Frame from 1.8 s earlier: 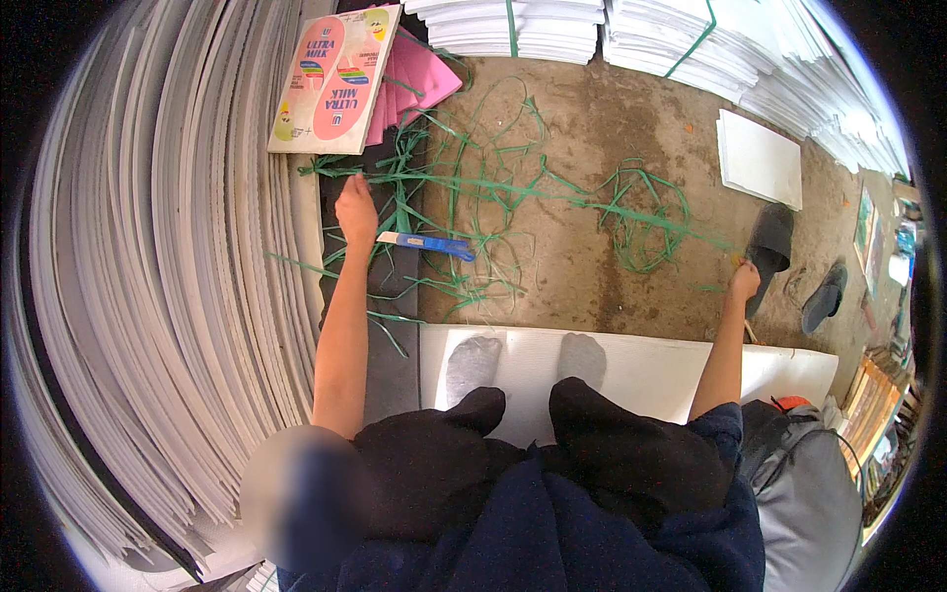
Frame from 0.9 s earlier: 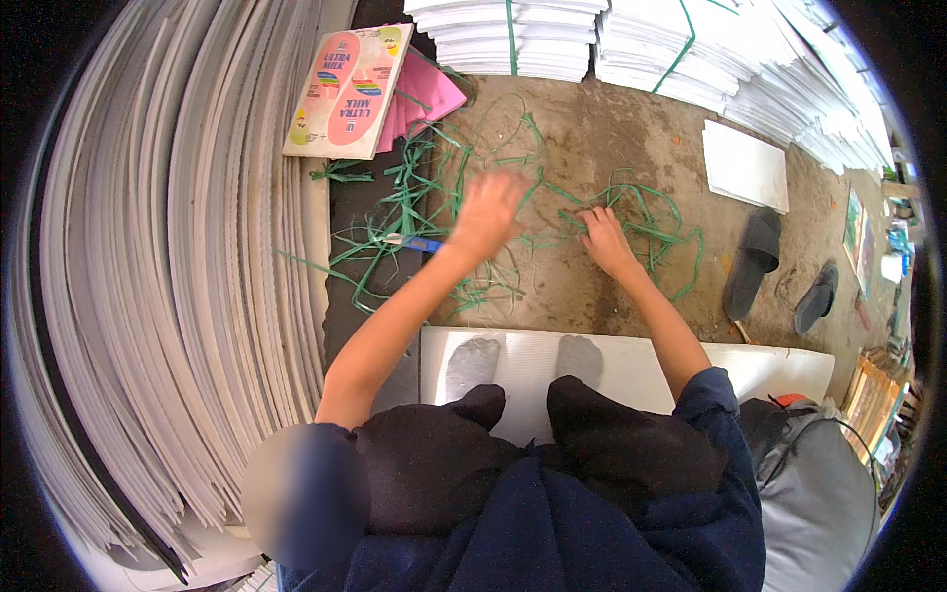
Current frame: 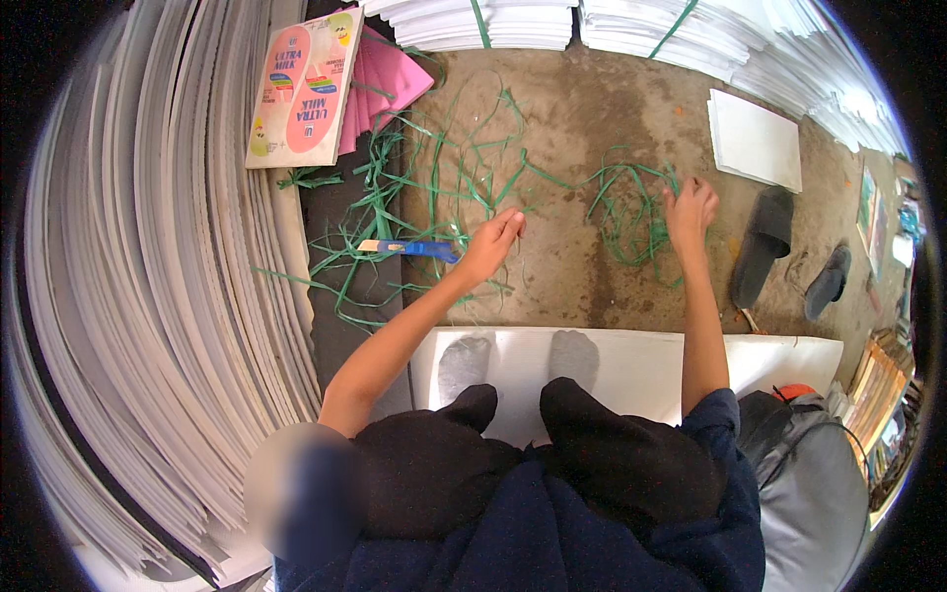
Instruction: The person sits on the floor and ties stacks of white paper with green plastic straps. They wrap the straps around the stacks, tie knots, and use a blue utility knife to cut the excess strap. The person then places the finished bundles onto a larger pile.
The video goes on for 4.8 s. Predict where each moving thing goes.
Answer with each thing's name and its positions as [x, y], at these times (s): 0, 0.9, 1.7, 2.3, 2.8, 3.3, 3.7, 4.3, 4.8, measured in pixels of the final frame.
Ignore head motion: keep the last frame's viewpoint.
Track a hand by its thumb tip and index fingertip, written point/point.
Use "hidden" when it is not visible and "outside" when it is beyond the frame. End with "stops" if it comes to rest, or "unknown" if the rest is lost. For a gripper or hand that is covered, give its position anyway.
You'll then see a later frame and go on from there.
long green plastic strap: [629, 210] [554, 184] [503, 196] [598, 199] [569, 219] [542, 203] [612, 211] [597, 206] [578, 154]
left hand: [522, 217]/[519, 236] [501, 262]/[505, 274] [461, 233]/[469, 228] [432, 252]/[438, 259] [476, 259]/[473, 254] [450, 235]/[447, 232] [449, 244]/[446, 232] [483, 211]/[477, 200] [386, 188]/[383, 198]
right hand: [664, 182]/[670, 180] [551, 178]/[538, 187] [471, 234]/[473, 211] [742, 151]/[731, 140] [551, 218]/[548, 226] [572, 215]/[585, 170] [538, 273]/[538, 234] [516, 211]/[513, 193] [763, 169]/[760, 164]

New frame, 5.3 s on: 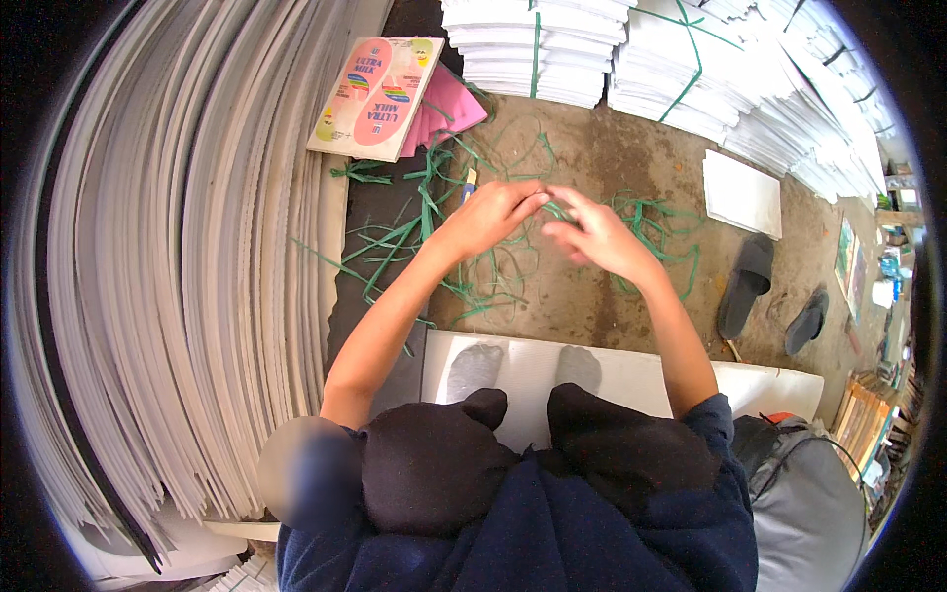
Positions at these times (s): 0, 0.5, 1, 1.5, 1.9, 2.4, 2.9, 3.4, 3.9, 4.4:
long green plastic strap: [570, 215] [592, 201] [550, 238] [549, 227] [502, 242] [452, 255] [611, 233] [624, 236] [626, 235] [529, 245]
tangle of green plastic straps: [417, 229] [417, 229] [417, 229] [417, 229] [417, 229] [417, 229] [409, 239] [430, 240] [426, 236] [445, 222]
left hand: [541, 199]/[532, 201] [454, 207]/[452, 223] [521, 238]/[519, 237] [487, 228]/[483, 231] [481, 247]/[474, 250] [438, 263]/[436, 263] [404, 312]/[396, 300] [436, 225]/[431, 216] [414, 255]/[406, 246] [484, 260]/[481, 253]
right hand: [562, 216]/[562, 192] [710, 202]/[703, 210] [542, 259]/[548, 206] [564, 236]/[566, 233] [487, 253]/[486, 234] [458, 253]/[458, 247] [487, 255]/[488, 250] [513, 239]/[516, 234] [513, 243]/[516, 238] [545, 208]/[538, 214]

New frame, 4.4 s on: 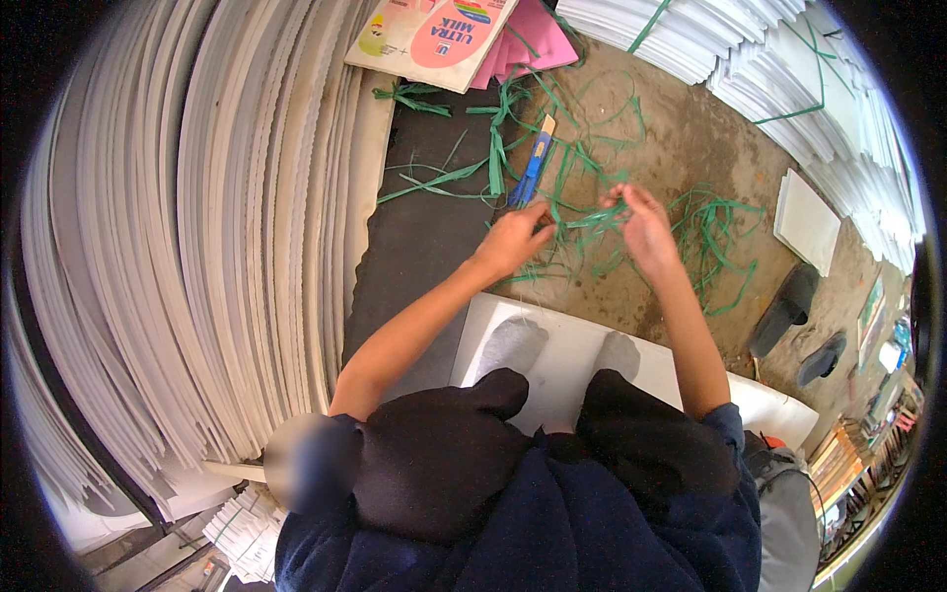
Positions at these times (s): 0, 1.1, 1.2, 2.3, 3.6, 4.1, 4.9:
long green plastic strap: [599, 219] [714, 236] [716, 237] hidden [856, 173] [857, 125] [854, 87]
blue utility knife: [533, 166] [542, 152] [543, 152] [624, 209] stops
left hand: [549, 227]/[545, 216] [533, 190]/[544, 171] [533, 189]/[544, 171] unknown
right hand: [632, 188]/[621, 191] [661, 218]/[664, 215] [659, 219]/[662, 216] unknown

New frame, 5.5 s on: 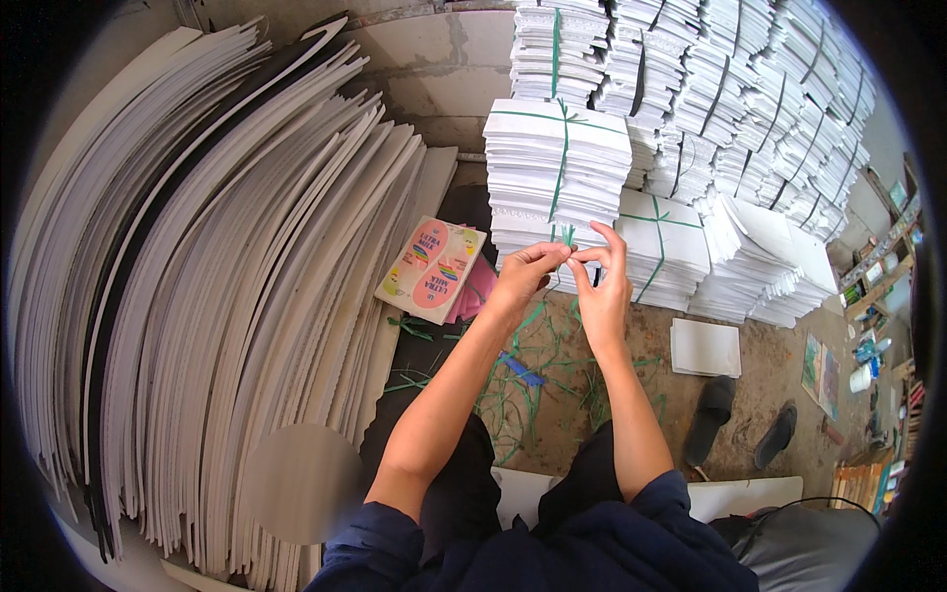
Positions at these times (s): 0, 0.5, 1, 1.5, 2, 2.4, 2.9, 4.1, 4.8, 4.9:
long green plastic strap: [570, 244] [584, 260] [596, 248] [588, 252] [593, 248] [578, 253] [582, 253] stops
left hand: [566, 247]/[571, 255] [578, 264]/[578, 273] [582, 255]/[578, 260] [579, 255]/[576, 259] [577, 246]/[579, 258] [567, 254]/[569, 244] [575, 256]/[575, 253] [577, 259]/[569, 262] [583, 258]/[586, 255] [581, 257]/[586, 255]
right hand: [576, 259]/[596, 225] [587, 258]/[604, 225] [616, 238]/[646, 215] [598, 249]/[620, 221] [610, 248]/[633, 244] [581, 259]/[602, 252] [595, 251]/[615, 239] [589, 254]/[609, 249] [595, 255]/[617, 247] [596, 254]/[619, 248]

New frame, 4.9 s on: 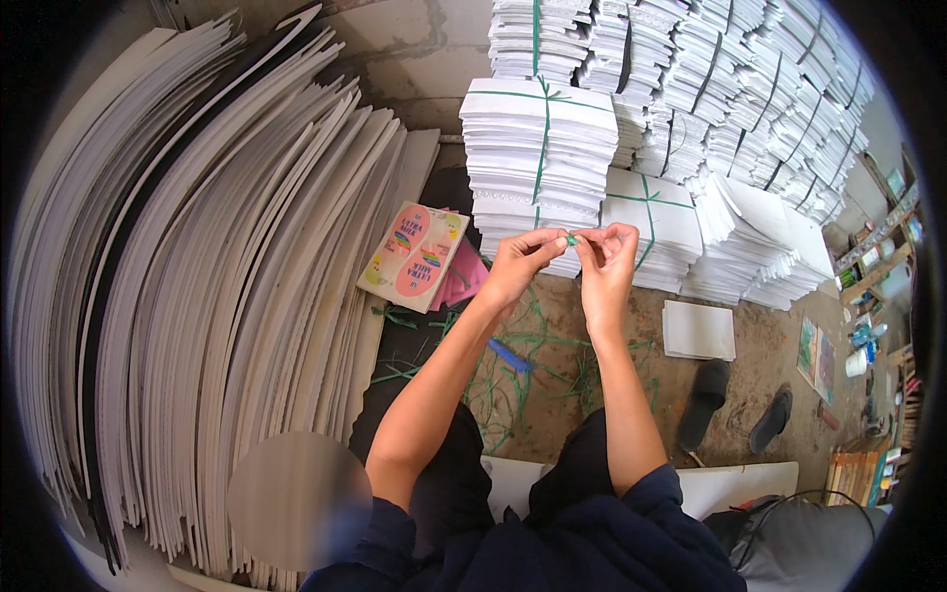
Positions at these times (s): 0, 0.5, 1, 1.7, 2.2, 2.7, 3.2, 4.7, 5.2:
long green plastic strap: [571, 240] [571, 234] [572, 244] [573, 241] [518, 269] [543, 260] [557, 273] [623, 340] [641, 370]
left hand: [563, 243]/[569, 240] [564, 238]/[565, 241] [556, 243]/[554, 249] [556, 235]/[556, 249] [496, 214]/[505, 223] [529, 234]/[522, 232] [427, 235]/[416, 238] [449, 297]/[439, 282] [586, 398]/[597, 379]
right hand: [579, 239]/[604, 233] [579, 236]/[607, 230] [582, 236]/[614, 223] [586, 236]/[620, 231] [524, 285]/[544, 253] [564, 256]/[575, 243] [618, 281]/[623, 266] [760, 326]/[752, 330] [680, 373]/[673, 384]

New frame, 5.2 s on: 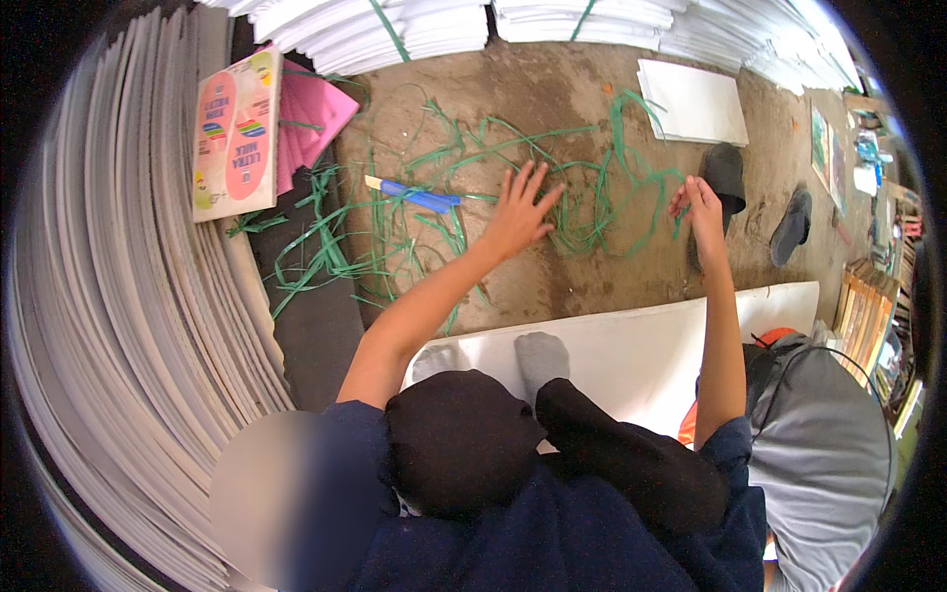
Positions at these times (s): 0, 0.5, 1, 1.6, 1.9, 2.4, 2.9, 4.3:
long green plastic strap: [629, 170] [604, 179] [566, 189] [554, 196] [588, 184] [642, 195] [578, 171] hidden
tangle of green plastic straps: [377, 229] [380, 233] [358, 240] [311, 237] [313, 244] [313, 244] [301, 245] [267, 327]
left hand: [553, 219]/[563, 191] [440, 262]/[451, 253] [420, 275]/[432, 266] [255, 284]/[236, 261] [476, 261]/[462, 215] [488, 252]/[500, 239] [223, 297]/[213, 284] unknown
right hand: [692, 178]/[682, 193] [670, 161]/[660, 175] [618, 150]/[615, 168] [600, 133]/[597, 149] [691, 139]/[674, 143] [793, 196]/[781, 197] [606, 102]/[596, 118] unknown

